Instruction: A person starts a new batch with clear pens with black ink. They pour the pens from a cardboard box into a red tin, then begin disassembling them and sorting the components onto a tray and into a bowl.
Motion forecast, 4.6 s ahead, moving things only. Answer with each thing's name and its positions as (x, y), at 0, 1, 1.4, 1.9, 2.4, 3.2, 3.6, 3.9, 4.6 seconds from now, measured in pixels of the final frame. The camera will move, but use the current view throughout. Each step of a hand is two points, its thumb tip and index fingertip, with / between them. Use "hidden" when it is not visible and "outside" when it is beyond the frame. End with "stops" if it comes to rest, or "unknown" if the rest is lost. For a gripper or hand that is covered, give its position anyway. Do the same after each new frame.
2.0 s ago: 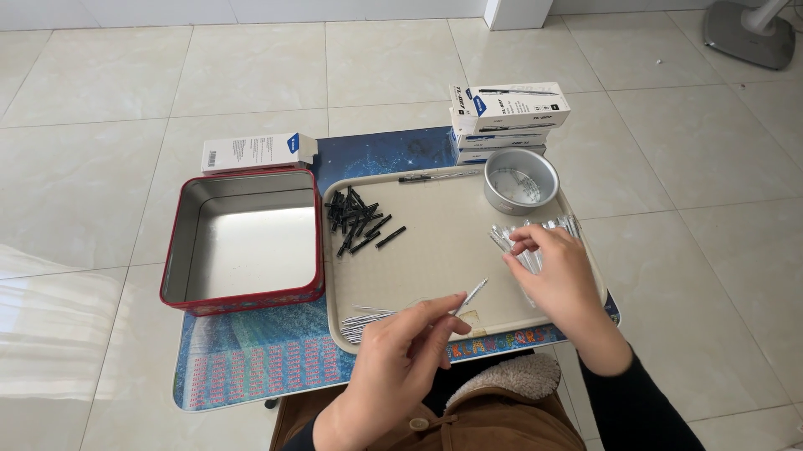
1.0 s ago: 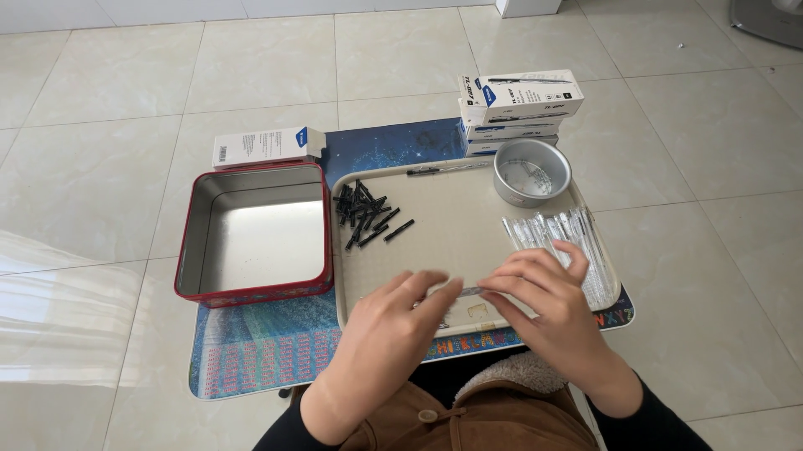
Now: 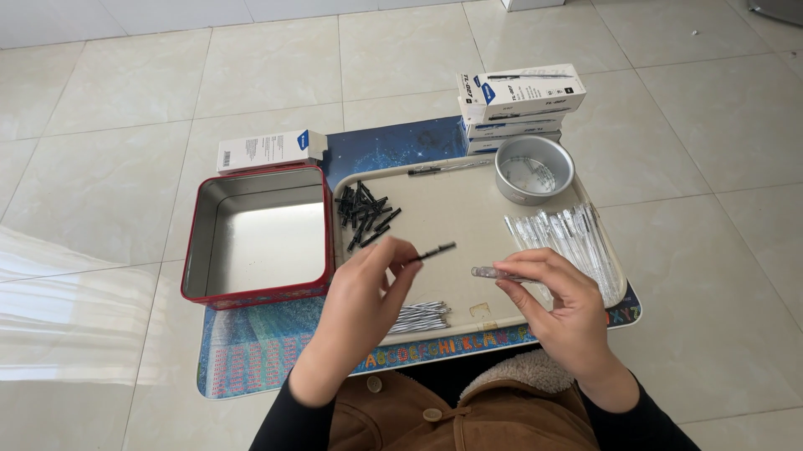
clear pen barrel: (504, 274) (489, 283) (489, 286) (491, 287) (486, 289) (493, 292) (486, 294) (484, 295) (461, 203)
black pen part: (435, 252) (453, 281) (461, 283) (476, 286) (473, 287) (479, 290) (475, 293) (476, 294) (432, 207)
left hand: (415, 266)/(410, 264) (428, 283)/(433, 281) (445, 294)/(438, 282) (464, 304)/(456, 292) (459, 302)/(454, 285) (455, 303)/(458, 298) (461, 308)/(453, 283) (461, 300)/(459, 295) (418, 210)/(421, 221)
right hand: (498, 287)/(495, 267) (486, 296)/(483, 274) (486, 300)/(487, 276) (489, 298)/(492, 277) (490, 297)/(490, 283) (491, 301)/(501, 273) (492, 302)/(495, 287) (491, 303)/(494, 291) (517, 293)/(555, 237)

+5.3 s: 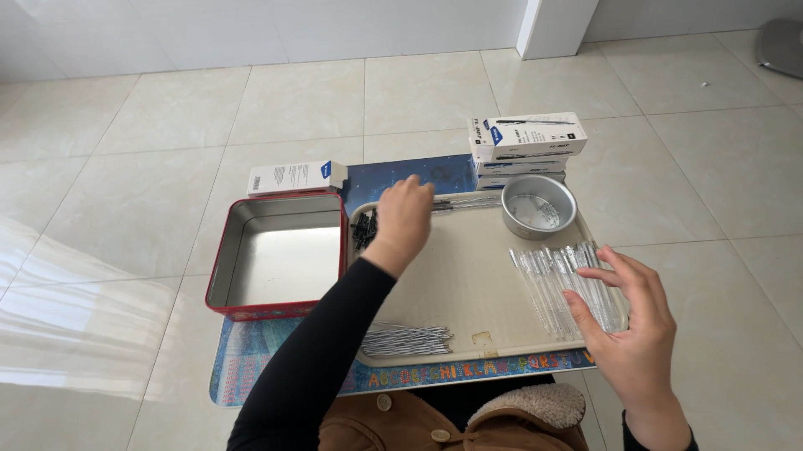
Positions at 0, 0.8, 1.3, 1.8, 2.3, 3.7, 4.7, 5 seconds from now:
clear pen barrel: hidden hidden hidden hidden hidden hidden (523, 284) (498, 292)
black pen part: hidden (395, 259) (388, 258) (383, 264) (381, 272) stops
thin pen ink refill: hidden hidden hidden hidden (400, 333) (464, 332) (441, 338) (436, 335)
small metal pen spring: hidden hidden hidden (511, 206) (527, 269) (493, 311) (463, 322) (460, 317)
left hand: (405, 208)/(419, 216) (381, 278)/(384, 260) (373, 273)/(380, 259) (388, 296)/(392, 289) (385, 323)/(384, 332) (442, 353)/(440, 350) (423, 353)/(426, 351) (419, 352)/(422, 351)
right hand: (571, 294)/(600, 252) (535, 215)/(529, 210) (509, 219)/(508, 209) (512, 209)/(513, 202) (537, 280)/(525, 274) (497, 297)/(474, 262) (517, 301)/(528, 300) (507, 307)/(514, 304)

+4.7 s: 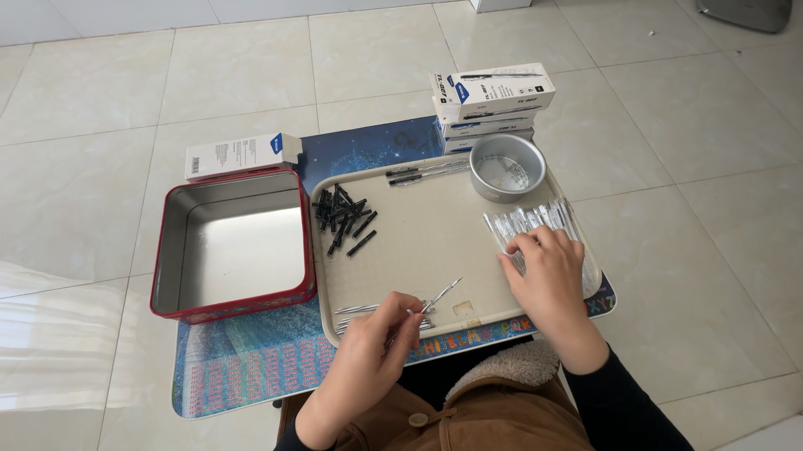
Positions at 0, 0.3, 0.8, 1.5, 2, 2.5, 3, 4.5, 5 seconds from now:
clear pen barrel: (504, 239) (480, 250) (493, 241) (470, 266) (461, 256) (451, 254) (445, 256) (449, 271) (443, 267)
black pen part: (361, 243) (361, 243) (361, 243) (361, 243) (361, 243) (378, 238) (391, 259) (408, 279) (419, 268)
thin pen ink refill: (433, 302) (428, 300) (418, 295) (392, 277) hidden hidden hidden hidden hidden
small metal pen spring: (454, 283) (451, 279) (440, 275) (420, 267) hidden hidden hidden hidden hidden
left hand: (416, 320)/(419, 317) (413, 319)/(415, 318) (399, 314)/(402, 314) (369, 285)/(371, 283) (380, 244)/(382, 206) (354, 266)/(358, 254) (366, 273)/(374, 264) (413, 282)/(414, 267) (399, 273)/(402, 265)
right hand: (500, 257)/(510, 255) (490, 264)/(497, 260) (507, 259)/(505, 259) (487, 274)/(484, 271) (468, 266)/(454, 255) (458, 261)/(444, 249) (452, 261)/(438, 252) (458, 273)/(424, 269) (458, 271)/(432, 256)

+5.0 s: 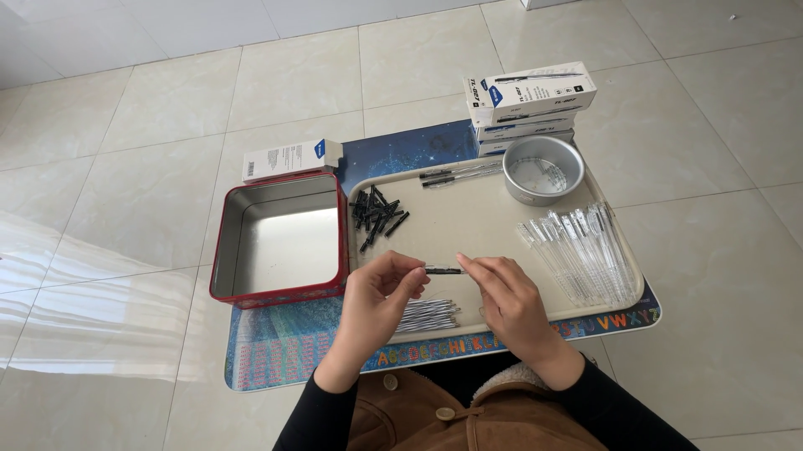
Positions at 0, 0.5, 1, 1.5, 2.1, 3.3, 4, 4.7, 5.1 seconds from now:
clear pen barrel: (467, 271) (464, 268) (465, 267) (462, 266) (460, 270) (466, 181) (460, 192) stops
black pen part: (442, 271) (439, 268) (442, 266) (439, 264) (435, 268) (442, 184) (433, 196) stops
left hand: (422, 275)/(425, 267) (422, 272)/(426, 264) (421, 267)/(424, 257) (418, 267)/(422, 258) (415, 268)/(417, 259) (437, 186)/(434, 180) (381, 251)/(384, 243) (396, 288)/(396, 283) (390, 324)/(387, 324)
right hand: (484, 275)/(457, 260) (486, 276)/(453, 265) (488, 274)/(457, 261) (482, 274)/(455, 260) (489, 276)/(455, 265) (480, 277)/(525, 231) (486, 276)/(505, 236) (541, 178)/(541, 176) (537, 180)/(540, 175)

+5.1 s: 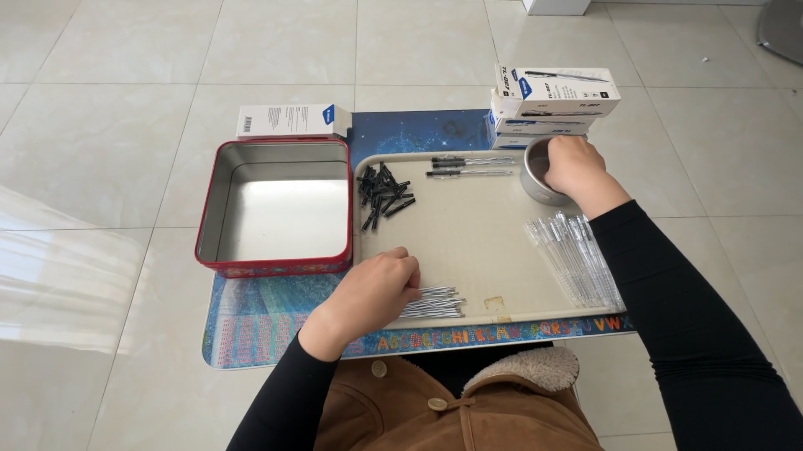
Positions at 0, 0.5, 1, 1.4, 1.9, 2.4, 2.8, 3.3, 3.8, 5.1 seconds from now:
clear pen barrel: hidden hidden hidden hidden (592, 243) (566, 240) (547, 256) (547, 278) (527, 292) (596, 271)
thin pen ink refill: (424, 291) (493, 286) (576, 359) (564, 351) (504, 329) (509, 334) (498, 311) (483, 289) (486, 292) hidden
small metal pen spring: hidden (597, 194) (604, 298) (584, 318) (512, 310) (517, 316) (502, 300) hidden hidden hidden
left hand: (412, 295)/(410, 295) (486, 308)/(482, 310) (582, 374)/(581, 368) (568, 359)/(569, 355) (505, 336)/(505, 334) (511, 340)/(511, 337) (497, 320)/(499, 318) (471, 294)/(479, 292) (463, 293)/(476, 293) (409, 233)/(410, 223)
right hand: (558, 172)/(559, 168) (600, 190)/(587, 181) (602, 314)/(587, 303) (569, 331)/(570, 317) (544, 293)/(547, 280) (559, 252)/(564, 243) (547, 271)/(538, 249) (529, 282)/(523, 257) (520, 304)/(518, 290) (571, 288)/(575, 276)

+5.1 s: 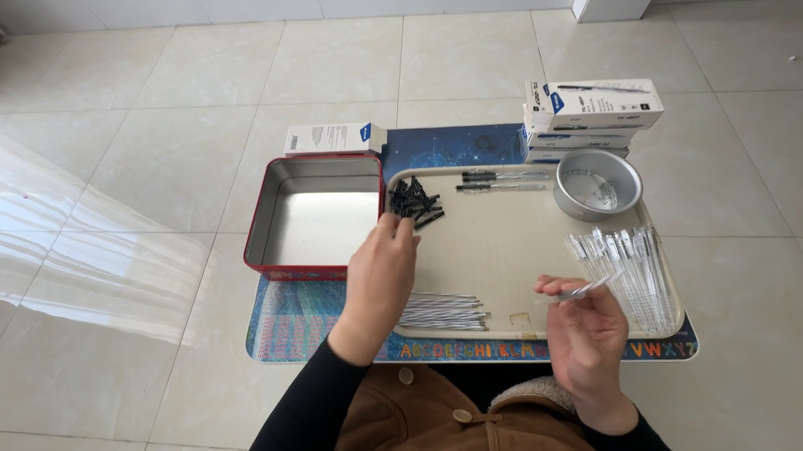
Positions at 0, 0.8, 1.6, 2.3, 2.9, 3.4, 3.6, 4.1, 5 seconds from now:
clear pen barrel: (582, 289) (519, 281) (512, 282) (499, 287) (513, 291) (504, 295) (503, 288) stops
black pen part: (404, 218) (460, 246) (468, 275) (476, 284) (491, 284) (486, 291) (481, 280) stops
left hand: (407, 244)/(407, 234) (441, 257)/(443, 258) (444, 276)/(457, 275) (457, 280)/(463, 268) (485, 287)/(480, 277) (475, 283)/(464, 273) (472, 283)/(464, 275) (481, 291)/(472, 272) (462, 278)/(461, 248)
right hand: (561, 305)/(564, 294) (511, 289)/(511, 274) (504, 289)/(503, 273) (496, 290)/(489, 275) (499, 293)/(511, 259) (492, 295)/(488, 283) (498, 292)/(494, 279) (502, 294)/(492, 283) (497, 293)/(488, 282)

